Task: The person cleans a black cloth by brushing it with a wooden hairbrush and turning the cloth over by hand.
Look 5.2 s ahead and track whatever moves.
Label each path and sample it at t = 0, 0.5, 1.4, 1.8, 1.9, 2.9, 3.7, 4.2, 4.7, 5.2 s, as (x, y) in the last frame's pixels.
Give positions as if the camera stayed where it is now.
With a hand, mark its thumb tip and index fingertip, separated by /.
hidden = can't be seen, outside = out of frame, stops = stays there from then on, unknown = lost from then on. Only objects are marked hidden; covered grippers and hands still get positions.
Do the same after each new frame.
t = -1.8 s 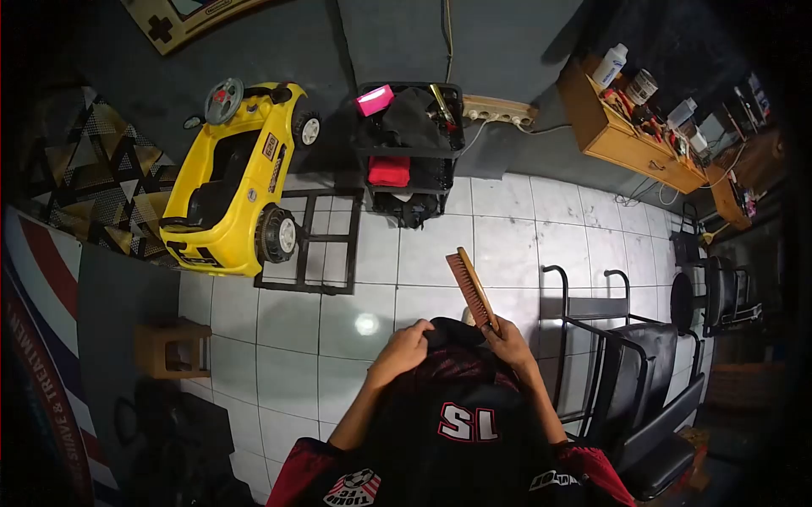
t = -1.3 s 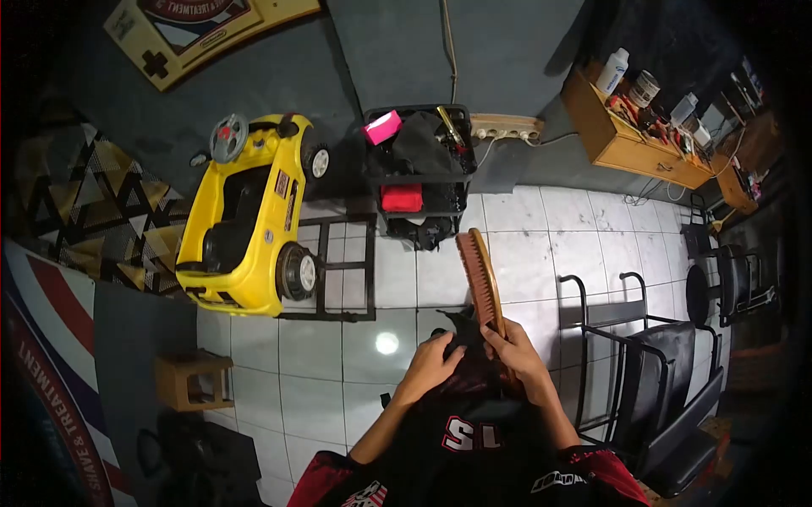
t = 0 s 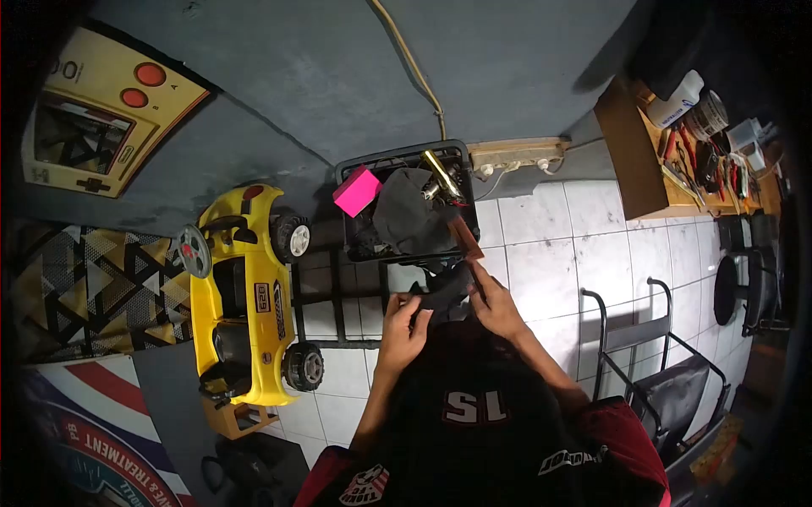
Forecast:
black cloth: (445, 289) (431, 293) (418, 307) (408, 317) (421, 324) (541, 441) (491, 448) (485, 444) (478, 453) (465, 448)
wooden hairbrush: (466, 243) (426, 222) (449, 329) (437, 351) (448, 364) (551, 458) (518, 453) (523, 472) (509, 481) (485, 477)
left hand: (428, 310)/(422, 300) (434, 309)/(413, 252) (419, 326)/(431, 294) (414, 343)/(419, 304) (421, 359)/(434, 334) (533, 444)/(547, 438) (494, 458)/(502, 443) (465, 453)/(467, 441) (488, 472)/(501, 456) (462, 467)/(473, 456)
right hand: (473, 288)/(472, 267) (440, 305)/(441, 279) (431, 342)/(433, 313) (431, 361)/(422, 327) (440, 370)/(432, 336) (540, 457)/(545, 446) (505, 456)/(514, 445) (505, 466)/(526, 460) (501, 468)/(500, 467) (473, 470)/(479, 462)

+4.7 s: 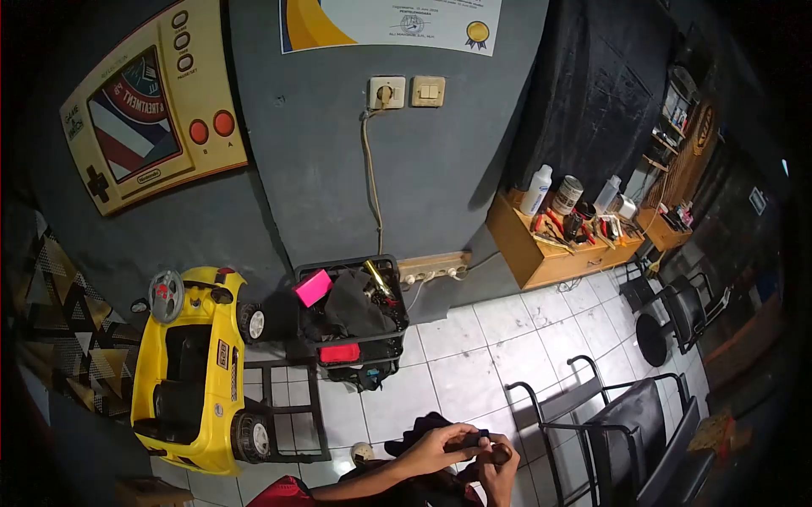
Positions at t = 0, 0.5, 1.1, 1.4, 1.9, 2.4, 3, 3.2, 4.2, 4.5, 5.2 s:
black cloth: (454, 437) (441, 428) (439, 432) (450, 437) (439, 439) (451, 437) (443, 434) (442, 434) (449, 427) (456, 427) (425, 412)
wooden hairbrush: (497, 455) (472, 454) (476, 457) (465, 463) (467, 460) (470, 459) (465, 461) (466, 460) (469, 449) (471, 454) (494, 455)
left hand: (473, 454)/(478, 436) (446, 446)/(452, 437) (445, 448)/(445, 438) (435, 440)/(433, 431) (440, 446)/(444, 438) (445, 444)/(447, 438) (443, 443)/(446, 438) (443, 443)/(444, 440) (452, 443)/(451, 437) (447, 430)/(449, 423) (364, 378)/(367, 370)
right hand: (483, 443)/(482, 445) (457, 452)/(460, 439) (458, 454)/(459, 447) (454, 460)/(450, 450) (445, 454)/(452, 452) (452, 449)/(457, 446) (445, 453)/(453, 451) (447, 451)/(454, 449) (452, 440)/(458, 437) (458, 445)/(464, 436) (485, 457)/(488, 447)

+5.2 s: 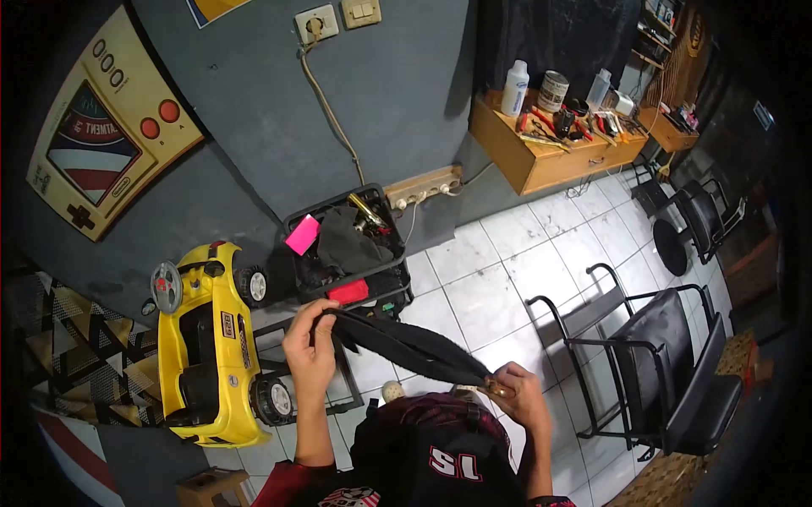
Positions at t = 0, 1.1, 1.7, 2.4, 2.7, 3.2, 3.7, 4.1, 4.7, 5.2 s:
black cloth: (409, 346) (402, 360) (414, 362) (395, 373) (366, 373) (394, 379) (440, 384) (469, 376) (501, 335) (468, 388)
wooden hairbrush: (499, 388) (518, 418) (523, 386) (512, 390) (497, 390) (506, 409) (542, 416) (556, 403) (565, 391) (547, 408)
left hand: (331, 317)/(333, 309) (322, 325)/(324, 315) (318, 340)/(323, 334) (307, 353)/(309, 349) (289, 351)/(291, 345) (318, 363)/(315, 357) (345, 346)/(346, 340) (378, 355)/(383, 349) (401, 362)/(419, 353) (399, 375)/(406, 369)
right hand: (488, 390)/(491, 379) (508, 419)/(500, 406) (515, 383)/(520, 369) (500, 386)/(505, 378) (489, 387)/(493, 379) (510, 399)/(508, 386) (532, 400)/(528, 395) (546, 392)/(546, 386) (548, 390)/(545, 376) (546, 398)/(541, 388)

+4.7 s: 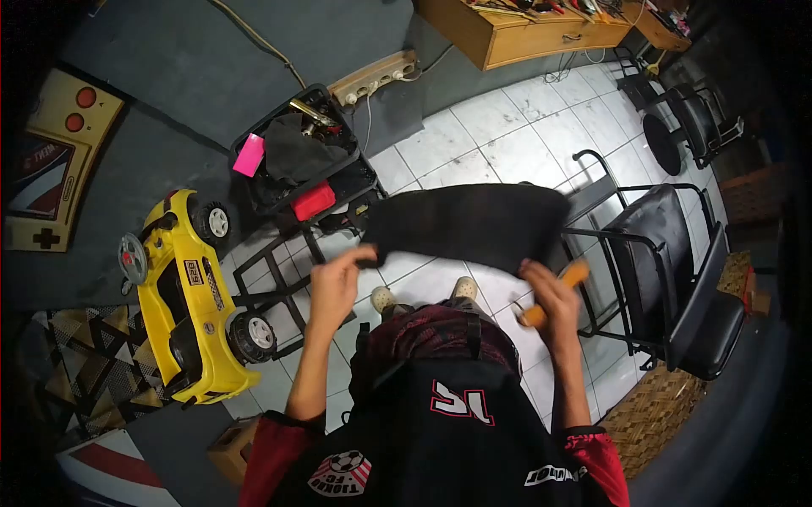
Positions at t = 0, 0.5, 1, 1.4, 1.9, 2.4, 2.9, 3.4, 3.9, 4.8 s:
black cloth: (464, 223) (436, 291) (402, 263) (435, 300) (445, 275) (434, 283) (429, 283) (451, 290) (483, 272) (459, 263)
wooden hairbrush: (554, 294) (536, 312) (493, 308) (479, 310) (479, 318) (468, 336) (485, 324) (501, 315) (552, 307) (573, 296)
left hand: (350, 270)/(369, 256) (354, 285)/(360, 277) (441, 290)/(436, 276) (418, 295)/(411, 286) (427, 293)/(430, 285) (417, 283)/(411, 267) (437, 303)/(435, 281) (448, 319)/(444, 296) (406, 291)/(410, 281) (345, 260)/(345, 250)
right hand: (533, 291)/(527, 274) (534, 299)/(526, 287) (460, 305)/(458, 272) (438, 305)/(437, 287) (451, 301)/(457, 290) (448, 314)/(449, 300) (459, 310)/(467, 294) (480, 300)/(486, 283) (552, 270)/(550, 261) (603, 255)/(600, 247)

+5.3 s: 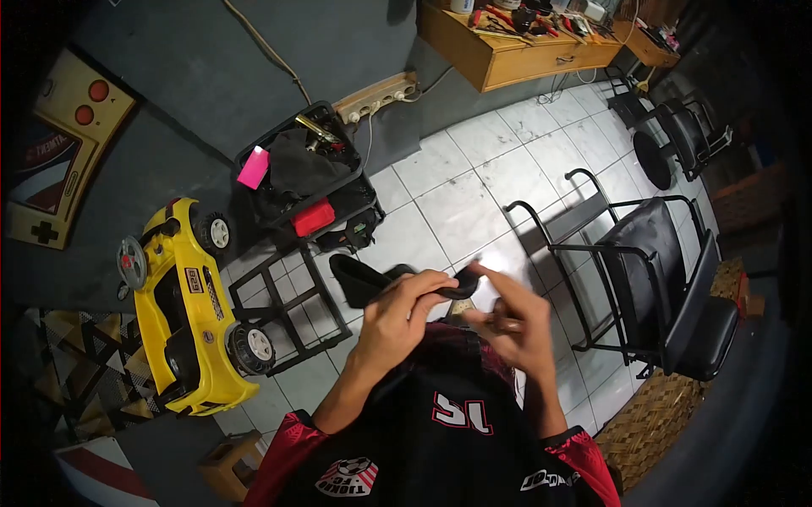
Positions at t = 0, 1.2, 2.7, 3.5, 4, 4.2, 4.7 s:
black cloth: (406, 279) (480, 285) (451, 281) (441, 275) (429, 279) (431, 277) (435, 270)
wooden hairbrush: (497, 319) (582, 301) (565, 289) (576, 290) (566, 282) (569, 283) (567, 291)
left hand: (436, 293)/(438, 275) (369, 295)/(380, 290) (345, 284)/(337, 294) (306, 276)/(311, 268) (292, 256)/(296, 249) (291, 251)/(293, 243) (305, 251)/(307, 244)
right hand: (472, 318)/(480, 271) (591, 262)/(592, 256) (563, 257)/(560, 268) (576, 262)/(575, 260) (560, 253)/(558, 253) (563, 250)/(559, 250) (569, 253)/(567, 253)

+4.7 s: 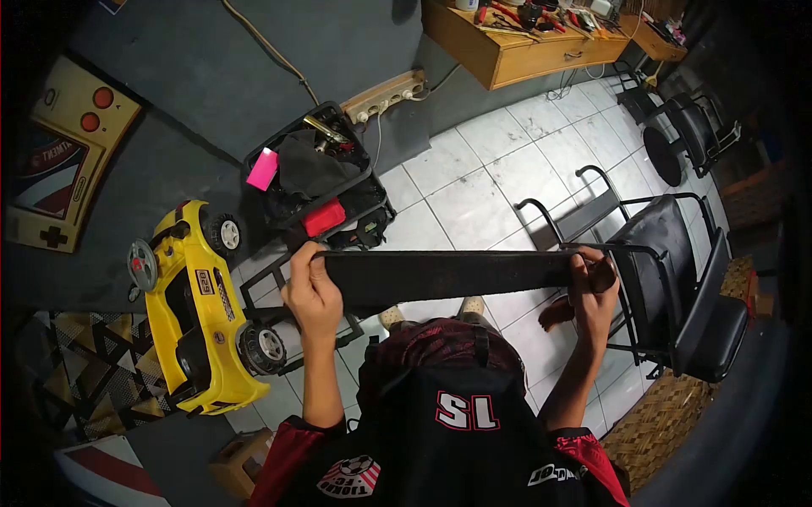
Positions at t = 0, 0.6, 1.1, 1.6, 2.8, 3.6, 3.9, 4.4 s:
black cloth: (444, 274) (456, 272) (457, 276) (482, 263) (477, 241) (460, 252) (458, 255) (465, 271)
wooden hairbrush: (577, 294) (586, 296) (588, 295) (571, 300) (605, 268) (611, 292) (569, 275) (503, 310)
left hand: (313, 255)/(315, 248) (329, 251)/(332, 243) (328, 252)/(329, 242) (417, 276)/(425, 267) (355, 222)/(354, 209) (275, 220)/(285, 209) (369, 227)/(368, 221) (447, 279)/(444, 261)
right hand: (579, 256)/(577, 255) (593, 257)/(588, 256) (593, 260)/(589, 257) (551, 271)/(564, 240) (611, 228)/(609, 222) (631, 255)/(629, 247) (557, 248)/(563, 254) (476, 301)/(468, 274)

